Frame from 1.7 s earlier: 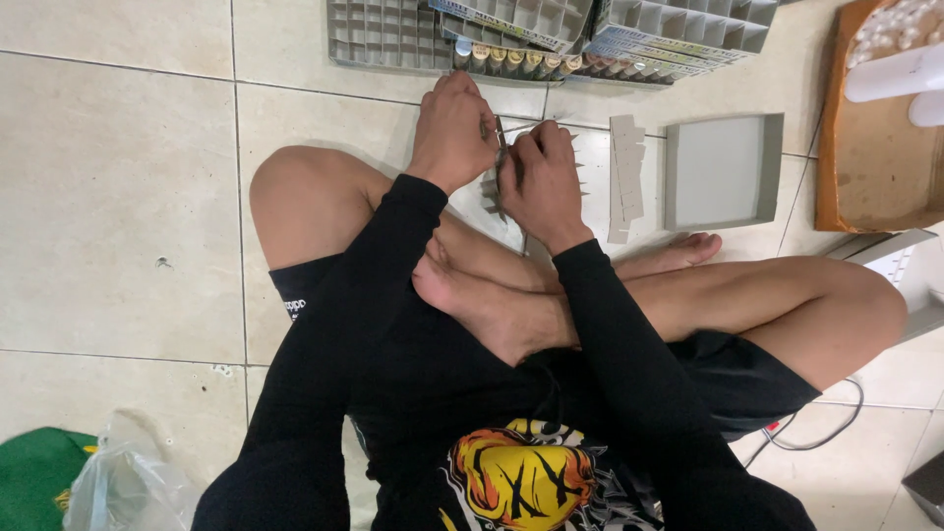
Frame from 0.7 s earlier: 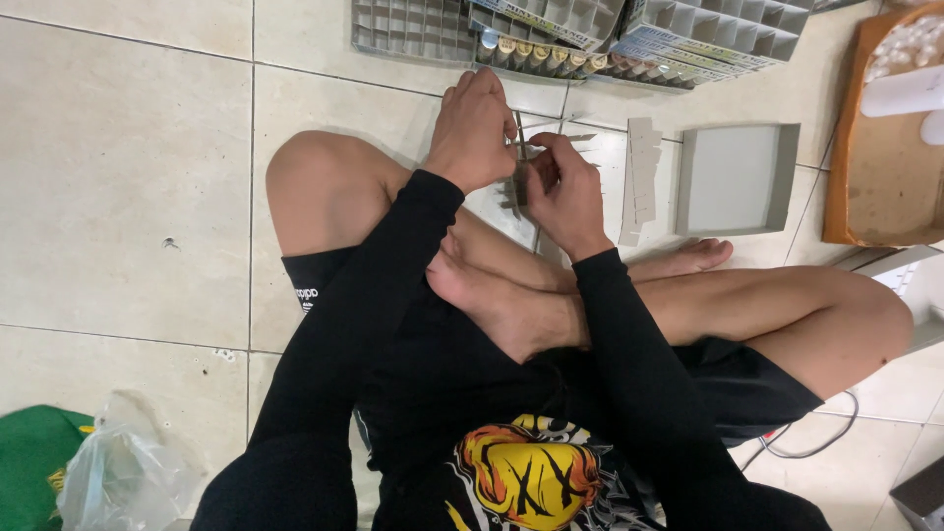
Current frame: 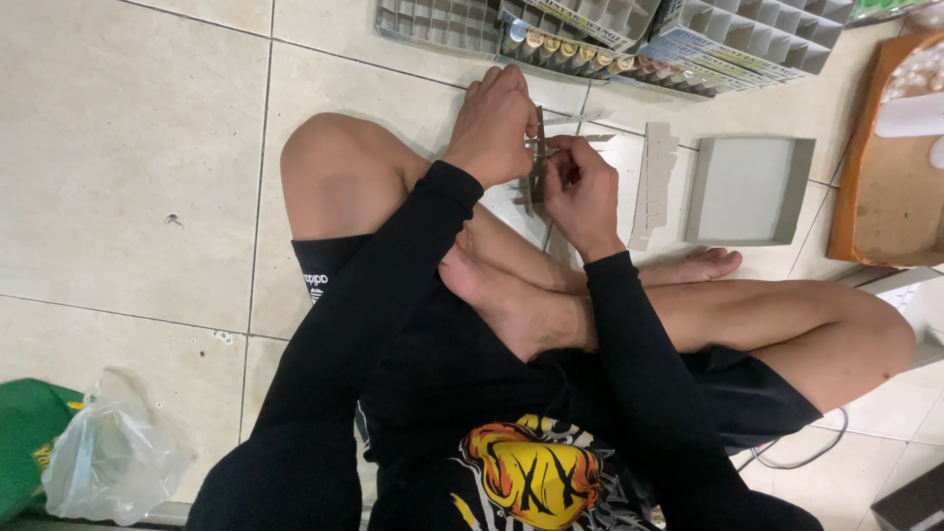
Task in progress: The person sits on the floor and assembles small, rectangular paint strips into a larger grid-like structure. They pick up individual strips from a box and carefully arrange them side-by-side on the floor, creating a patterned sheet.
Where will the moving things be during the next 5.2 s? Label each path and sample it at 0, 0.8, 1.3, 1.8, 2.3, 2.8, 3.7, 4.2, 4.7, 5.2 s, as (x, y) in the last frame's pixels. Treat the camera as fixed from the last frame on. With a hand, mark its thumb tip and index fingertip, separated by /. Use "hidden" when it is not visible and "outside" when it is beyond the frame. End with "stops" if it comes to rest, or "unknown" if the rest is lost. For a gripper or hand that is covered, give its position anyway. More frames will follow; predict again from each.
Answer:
cardboard divider grid: (549, 168) (548, 168) (551, 164) (562, 166) (566, 169) (571, 168) (560, 163) stops
slotted cardboard strip: (538, 155) (537, 155) (538, 158) (542, 164) (545, 177) (550, 173) hidden hidden hidden hidden
slotted cardboard strip: hidden hidden hidden hidden hidden (663, 182) (570, 155) stops
left hand: (514, 146)/(526, 142) (518, 147)/(524, 140) (531, 149)/(529, 137) (532, 178)/(526, 175) (555, 179)/(546, 179) (526, 104)/(525, 101) (542, 138)/(550, 114) (542, 148)/(552, 116) (544, 147)/(553, 121) (548, 144)/(552, 138)
right hand: (553, 166)/(547, 147) (549, 166)/(549, 150) (563, 182)/(562, 174) (543, 222)/(555, 204) (568, 229)/(567, 224) (670, 216)/(672, 216) (580, 188)/(577, 192) (569, 183)/(573, 192) stops

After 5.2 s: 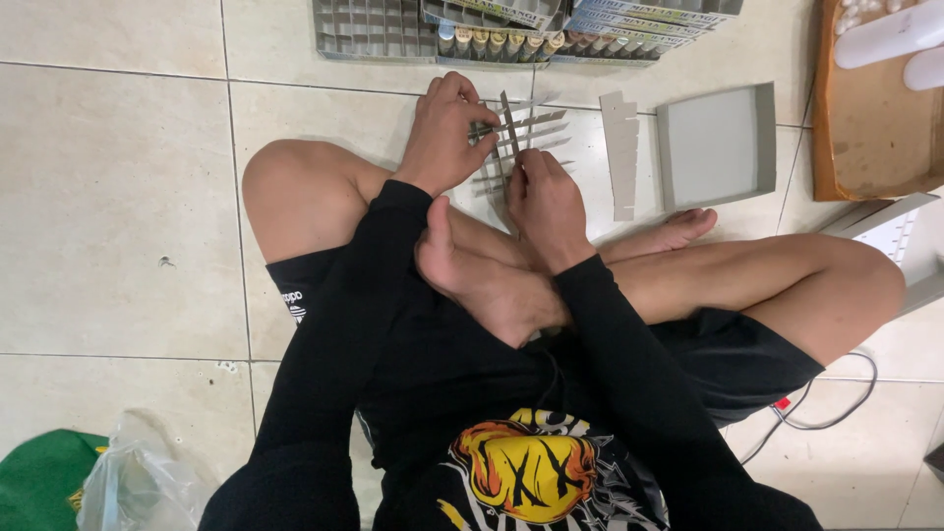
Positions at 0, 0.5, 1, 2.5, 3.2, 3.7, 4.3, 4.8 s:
slotted cardboard strip: (513, 139) (512, 141) (508, 143) (514, 157) stops
left hand: (496, 134)/(499, 128) (499, 132)/(501, 121) (499, 132)/(499, 122) (512, 176)/(502, 175) (510, 171)/(502, 169) stops
right hand: (523, 172)/(522, 172) (521, 173)/(517, 160) (521, 175)/(514, 159) (531, 201)/(522, 184) (522, 195)/(524, 176) (525, 198)/(519, 182) stops

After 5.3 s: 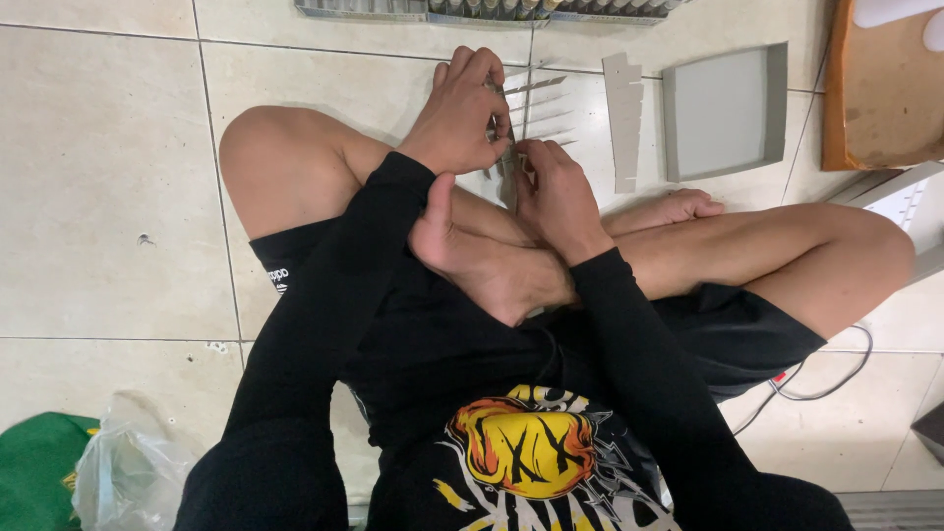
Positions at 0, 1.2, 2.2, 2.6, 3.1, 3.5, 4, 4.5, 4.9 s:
slotted cardboard strip: hidden (625, 110) (534, 111) (535, 109) (529, 113) (528, 113) (527, 115) (528, 111) (531, 107)
left hand: (505, 138)/(497, 140) (490, 92)/(497, 87) (501, 116)/(504, 92) stops
right hand: (524, 172)/(515, 151) (634, 142)/(631, 141) (551, 152)/(550, 143) (551, 150)/(549, 143) (543, 157)/(544, 141) (542, 157)/(539, 134) (542, 157)/(538, 138) (541, 154)/(538, 136) (539, 148)/(535, 131)

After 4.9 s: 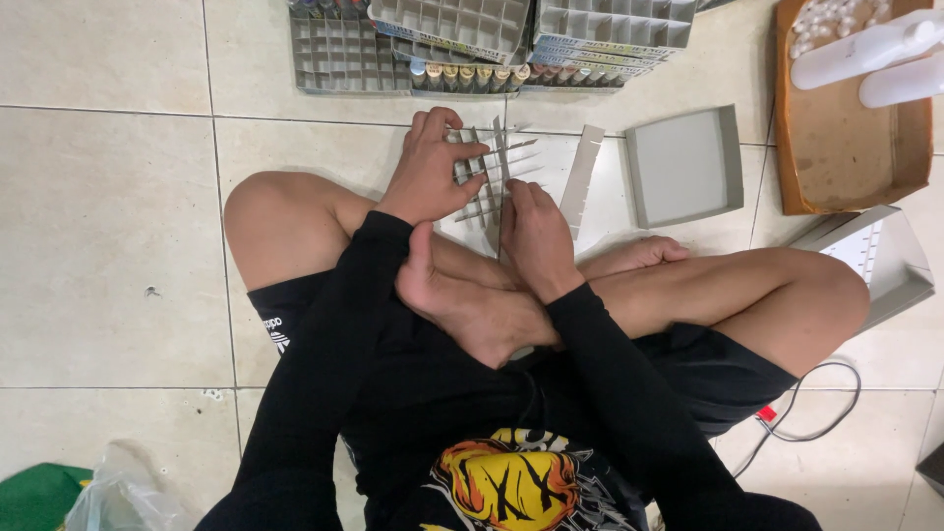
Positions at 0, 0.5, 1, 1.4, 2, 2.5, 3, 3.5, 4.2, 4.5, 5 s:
slotted cardboard strip: hidden hidden hidden hidden hidden hidden hidden (581, 173) (585, 173) (586, 174) (579, 152)
left hand: (480, 180)/(484, 154) (480, 180)/(485, 154) (480, 179)/(485, 154) (480, 180)/(484, 154) (482, 177)/(487, 140) (481, 178)/(489, 146) (493, 183)/(493, 174) (487, 160)/(491, 154) (475, 158)/(477, 146) (477, 145)/(479, 139) (484, 149)/(486, 138)
right hand: (513, 202)/(508, 187) (514, 206)/(507, 194) (514, 203)/(509, 191) (514, 205)/(507, 195) (516, 207)/(507, 198) (512, 203)/(508, 189) (524, 220)/(517, 204) (577, 190)/(602, 195) (600, 203)/(607, 201) (611, 197)/(604, 195) (579, 175)/(578, 169)

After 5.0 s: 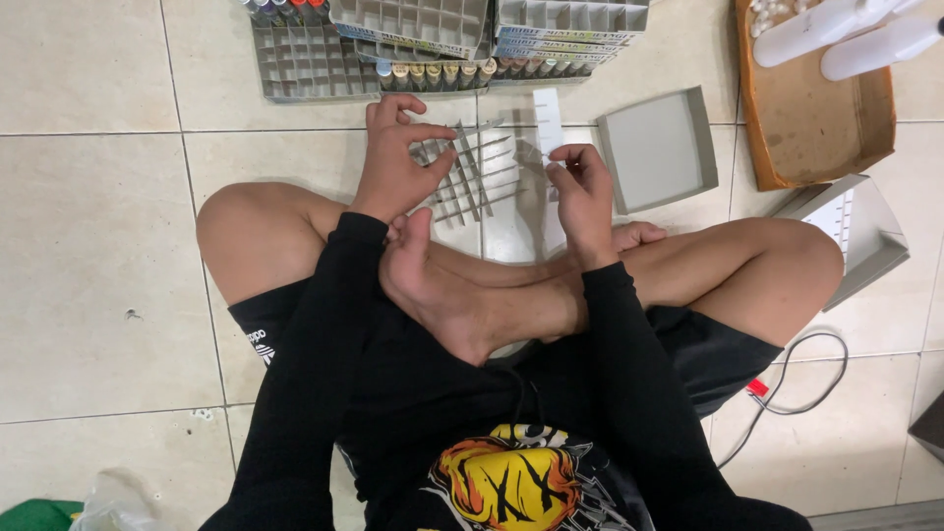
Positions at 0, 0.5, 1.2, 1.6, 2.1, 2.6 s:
slotted cardboard strip: (552, 143) (503, 155) (494, 159) stops
left hand: (457, 147)/(458, 136) (462, 163)/(461, 146) stops
right hand: (554, 166)/(553, 161) (514, 184)/(514, 162) (509, 189)/(505, 169) (507, 189)/(502, 171) stops

